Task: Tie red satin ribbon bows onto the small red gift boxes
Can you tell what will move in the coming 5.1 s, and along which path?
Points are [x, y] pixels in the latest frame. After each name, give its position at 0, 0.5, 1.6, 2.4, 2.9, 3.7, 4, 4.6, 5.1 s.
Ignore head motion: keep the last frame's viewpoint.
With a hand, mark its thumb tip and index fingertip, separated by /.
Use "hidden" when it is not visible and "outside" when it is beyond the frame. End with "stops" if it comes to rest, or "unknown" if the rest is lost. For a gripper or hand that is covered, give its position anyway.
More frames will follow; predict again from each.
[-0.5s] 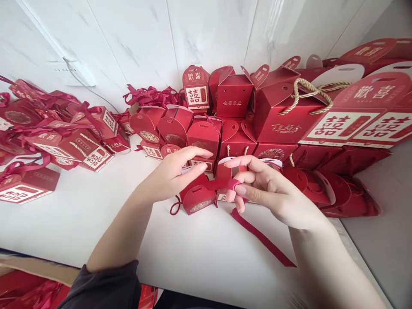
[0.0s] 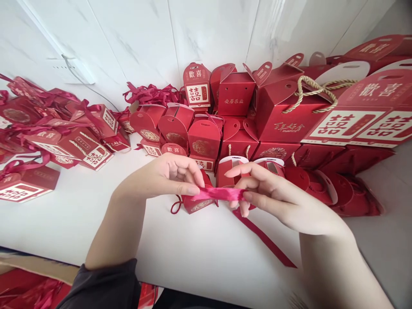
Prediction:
small red gift box with cord handle: [196, 198] [196, 198] [196, 192] [196, 194] [191, 193] [194, 197] [194, 198] [195, 207] [193, 205]
red satin ribbon: [230, 198] [227, 208] [211, 220] [203, 219] [201, 191] [205, 205] [207, 206] [204, 211] [196, 208]
left hand: [203, 193]/[202, 190] [206, 194]/[205, 187] [191, 179]/[194, 186] [193, 187]/[190, 198] [193, 171]/[197, 167] [184, 178]/[188, 181] [184, 181]/[188, 182] [190, 177]/[194, 180] [183, 191]/[191, 189]
right hand: [243, 192]/[227, 178] [220, 195]/[224, 205] [209, 197]/[215, 209] [209, 195]/[213, 206] [204, 193]/[195, 194] [201, 191]/[196, 206] [202, 189]/[199, 207] [197, 198]/[194, 211] [194, 208]/[197, 221]

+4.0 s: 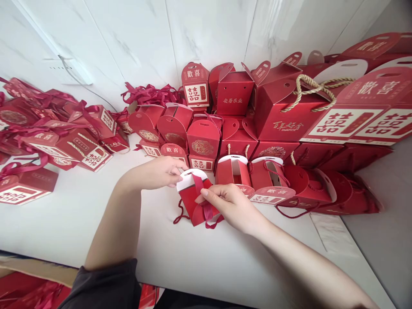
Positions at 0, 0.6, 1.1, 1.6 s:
small red gift box with cord handle: [194, 198] [195, 207] [193, 205] [193, 204]
red satin ribbon: [207, 206] [204, 211] [196, 208] [200, 210]
left hand: [184, 182]/[187, 182] [190, 177]/[193, 180] [183, 191]/[191, 189] [180, 189]/[181, 193]
right hand: [201, 189]/[199, 207] [197, 198]/[194, 211] [194, 208]/[197, 221] [199, 199]/[196, 205]

